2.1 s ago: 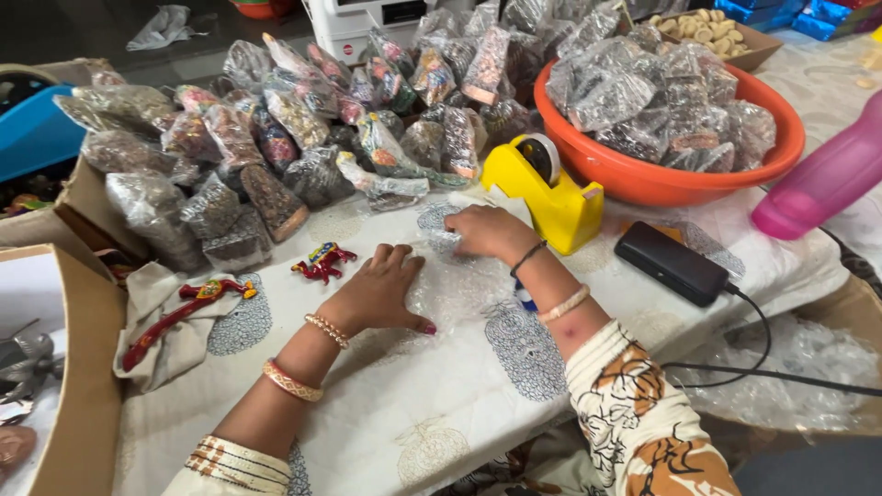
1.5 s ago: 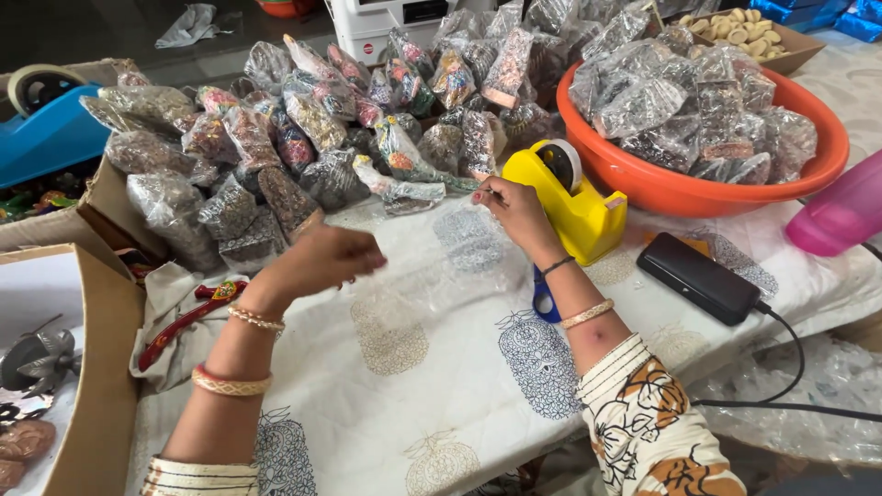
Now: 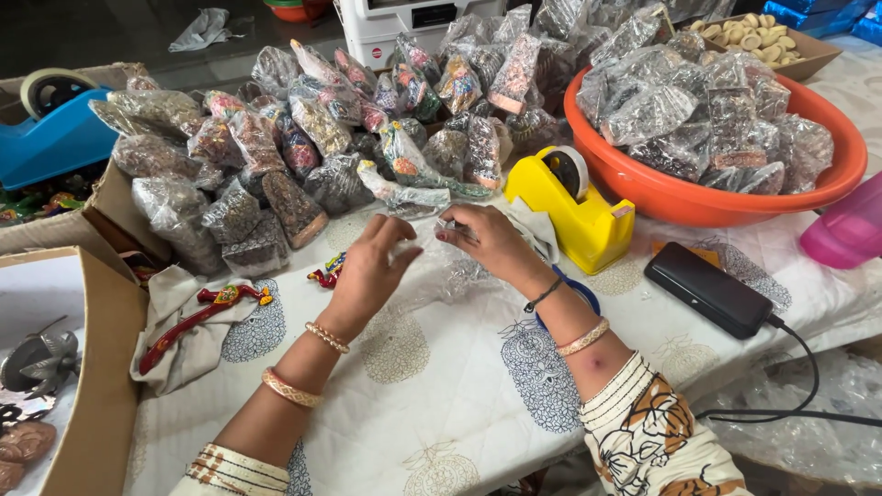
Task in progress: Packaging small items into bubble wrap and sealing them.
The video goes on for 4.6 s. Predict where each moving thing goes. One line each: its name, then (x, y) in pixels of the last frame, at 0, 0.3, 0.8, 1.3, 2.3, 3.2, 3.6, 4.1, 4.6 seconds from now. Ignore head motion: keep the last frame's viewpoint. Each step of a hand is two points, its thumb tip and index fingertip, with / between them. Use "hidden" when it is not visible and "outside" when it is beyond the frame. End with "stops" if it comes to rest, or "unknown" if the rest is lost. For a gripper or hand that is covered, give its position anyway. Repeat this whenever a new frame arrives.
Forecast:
clear bubble wrap sheet: (444, 265) (419, 266) (448, 260) (442, 245) (452, 284) (395, 278) (399, 269) (413, 263) (441, 266)
left hand: (421, 252)/(409, 235) (378, 224)/(377, 226) (460, 290)/(449, 261) (410, 235)/(363, 204) (440, 277)/(424, 239) (358, 237)/(356, 230) (316, 227)/(316, 223) (337, 215)/(331, 207) (458, 327)/(461, 299)
right hand: (438, 236)/(445, 221) (440, 237)/(448, 223) (448, 227)/(460, 225) (455, 218)/(458, 227) (460, 209)/(462, 222) (441, 248)/(448, 228) (459, 232)/(461, 243) (470, 222)/(476, 221) (488, 207)/(490, 206)

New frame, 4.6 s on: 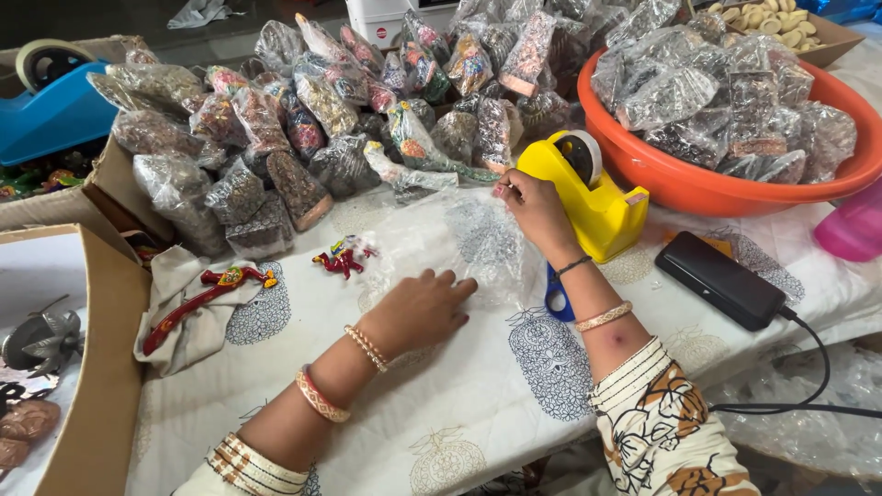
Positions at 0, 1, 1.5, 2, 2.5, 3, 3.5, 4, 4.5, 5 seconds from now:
clear bubble wrap sheet: (448, 251) (446, 258) (424, 266) (408, 273) (401, 280) (391, 279) (397, 277) (404, 277) stops
small red painted animal figurine: (343, 258) (343, 258) (343, 258) (355, 248) (281, 278) (226, 322) stops
long-tailed red peacock figurine: (207, 295) (207, 295) (207, 295) (207, 295) (207, 295) (217, 282) (224, 271) (191, 197) (292, 202) (420, 208)
large beige cloth: (190, 314) (190, 314) (190, 314) (190, 314) (190, 314) (193, 305) (195, 295) (198, 285) (199, 296) (199, 296)
left hand: (465, 314)/(468, 285) (455, 294)/(431, 242) (465, 307)/(440, 262) (360, 243)/(354, 235) (297, 276)/(290, 268) (228, 286)/(208, 255) (218, 286)/(206, 267) (162, 220)/(156, 221) (298, 180)/(283, 167) (416, 225)/(395, 187)
right hand: (498, 191)/(500, 191) (469, 254)/(475, 207) (426, 256)/(418, 239) (420, 283)/(421, 230) (422, 280)/(421, 235) (419, 280)/(419, 236) (420, 277)/(425, 233) (423, 276)/(426, 238) (431, 232)/(427, 218) (449, 218)/(435, 197)

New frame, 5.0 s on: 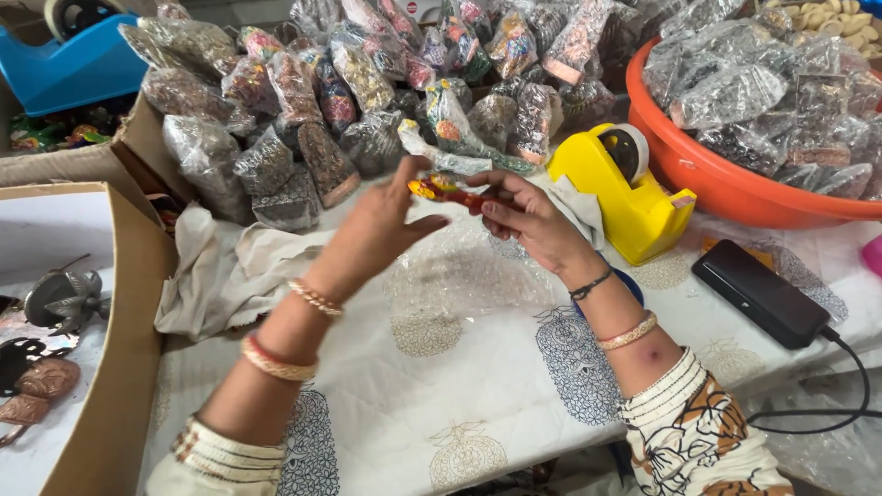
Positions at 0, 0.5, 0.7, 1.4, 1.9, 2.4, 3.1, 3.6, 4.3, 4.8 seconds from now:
long-tailed red peacock figurine: (462, 197) (475, 176) (476, 176) (470, 189) (478, 253) (475, 255) (478, 253) (480, 253) (470, 264) (484, 271)
large beige cloth: (234, 273) (272, 278) (268, 272) (173, 232) (191, 266) stops
small white cloth: (579, 211) (579, 211) (579, 211) (579, 211) (558, 196) (542, 184) (430, 251) (527, 206) (440, 229) (459, 227)
left hand: (451, 213)/(431, 172) (268, 265)/(259, 243) (243, 238)/(242, 236) (268, 191)/(265, 198) (466, 268)/(465, 245) (452, 295)/(456, 242) (436, 290)/(437, 247) (444, 270)/(434, 252) (432, 246)/(430, 217) (442, 299)/(457, 273)
right hand: (486, 209)/(471, 185) (500, 192)/(490, 174) (501, 192)/(492, 177) (494, 198)/(482, 185) (511, 207)/(510, 202) (561, 184)/(559, 177) (462, 264)/(440, 244) (521, 209)/(526, 198) (453, 237)/(453, 226) (479, 219)/(474, 201)

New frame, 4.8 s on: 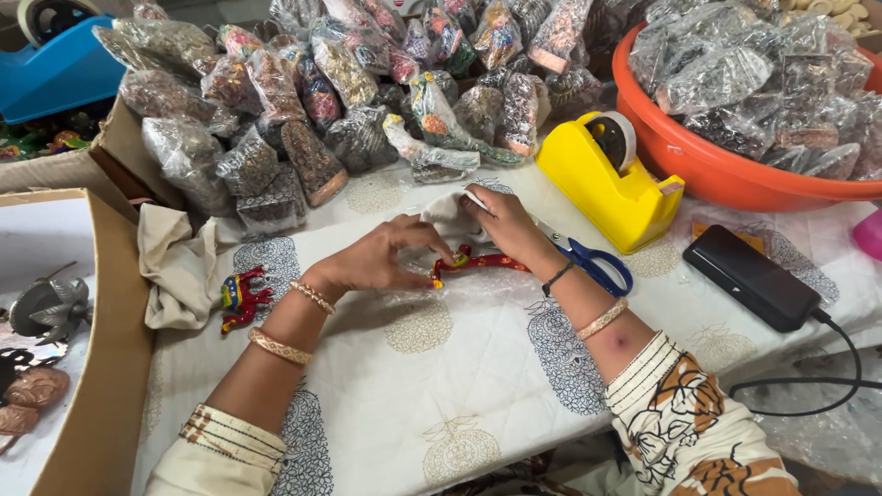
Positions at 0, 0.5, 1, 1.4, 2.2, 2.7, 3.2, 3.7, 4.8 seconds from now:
clear bubble wrap sheet: (466, 282) (466, 282) (466, 282) (466, 282) (466, 282) (466, 282) (466, 282) (466, 282) (460, 265)
long-tailed red peacock figurine: (475, 260) (460, 239) (462, 238) (457, 230) (461, 230) (459, 230) (459, 228) (462, 232) (452, 233)
small white cloth: (449, 218) (441, 188) (426, 203) (453, 207) (530, 183) (542, 202) (558, 209) (564, 199) (598, 213)
blue-handled scissors: (579, 255) (579, 255) (579, 255) (579, 255) (579, 255) (579, 255) (598, 260) (633, 265) (633, 265)
left hand: (434, 289)/(448, 263) (434, 238)/(435, 214) (434, 226)/(433, 212) (452, 241)/(444, 212) (423, 214)/(417, 210) (425, 218)/(413, 210) (423, 218)/(410, 212) (425, 219)/(413, 211) (430, 230)/(417, 215)
right hand: (469, 209)/(464, 192) (463, 205)/(447, 207) (450, 208)/(445, 206) (457, 237)/(464, 227) (544, 180)/(546, 174) (536, 207)/(534, 197) (563, 221)/(556, 202) (548, 193)/(566, 183) (461, 248)/(461, 227)

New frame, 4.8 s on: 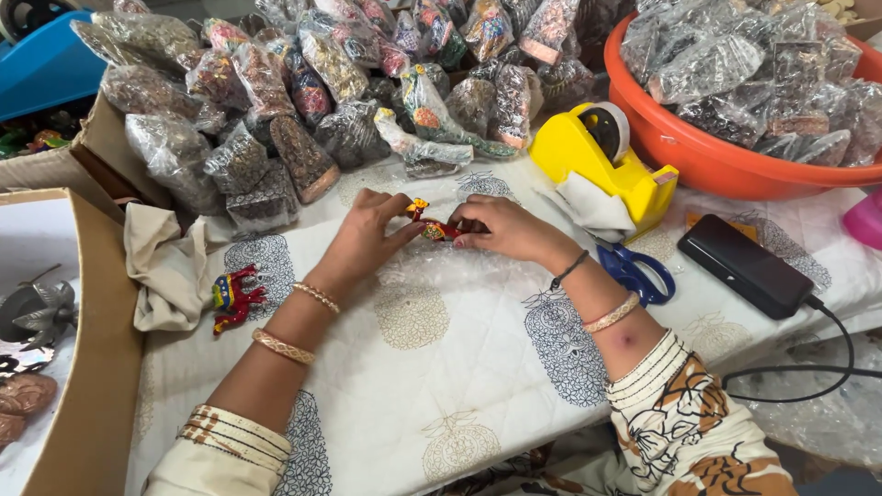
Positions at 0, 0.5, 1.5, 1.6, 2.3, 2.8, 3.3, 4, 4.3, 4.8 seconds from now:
clear bubble wrap sheet: (452, 265) (440, 254) (435, 254) (434, 252) (426, 256) (435, 255) (438, 256) (433, 252) (431, 251) (439, 254)
long-tailed red peacock figurine: (444, 230) (462, 216) (460, 227) (459, 226) (455, 232) (468, 242) stops
small white cloth: (593, 207) (593, 207) (593, 207) (593, 207) (593, 207) (580, 198) (593, 225) stops
blue-handled scissors: (617, 259) (617, 259) (617, 259) (617, 259) (617, 259) (617, 259) (629, 277) (586, 357) (485, 370) (374, 348)
left hand: (422, 228)/(408, 213) (391, 244)/(379, 207) (374, 207)/(362, 196) (385, 226)/(368, 189) (344, 195)/(341, 181) (358, 207)/(356, 200) (356, 213)/(362, 205) (356, 216)/(359, 200) (358, 232)/(362, 208) (353, 217)/(357, 203)
right hand: (454, 245)/(454, 223) (466, 235)/(474, 217) (456, 257)/(468, 226) (456, 257)/(468, 224) (454, 255)/(465, 222) (584, 224)/(590, 220) (616, 314)/(627, 268) (595, 393)/(571, 338) (516, 344)/(452, 336) (425, 302)/(376, 338)

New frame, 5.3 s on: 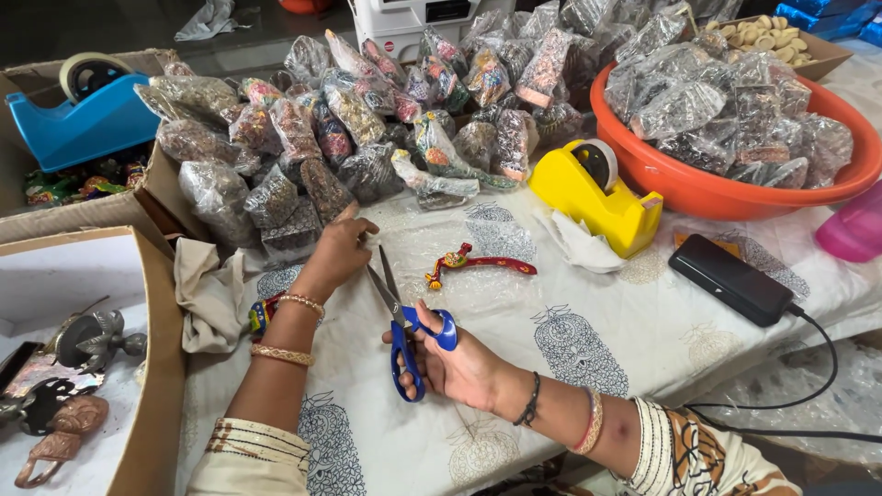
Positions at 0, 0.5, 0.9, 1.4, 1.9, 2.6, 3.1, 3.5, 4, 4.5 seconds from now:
blue-handled scissors: (405, 320) (405, 303) (405, 295) (406, 296) (407, 297) (415, 292) (414, 295) (418, 293) (452, 285) (636, 314)
left hand: (371, 253)/(376, 230) (374, 243)/(371, 236) (375, 241)/(370, 235) (373, 242)/(371, 240) (375, 240)/(371, 239) (379, 246)/(379, 244) (375, 245)/(375, 241) (373, 248)/(374, 245) (329, 255)/(331, 249) (330, 282)/(338, 265)
right hand: (426, 299)/(385, 342) (417, 290)/(388, 327) (416, 287)/(390, 324) (412, 293)/(392, 323) (410, 301)/(397, 326) (421, 284)/(401, 318) (425, 286)/(397, 323) (422, 292)/(404, 321) (454, 304)/(433, 298) (636, 346)/(638, 303)

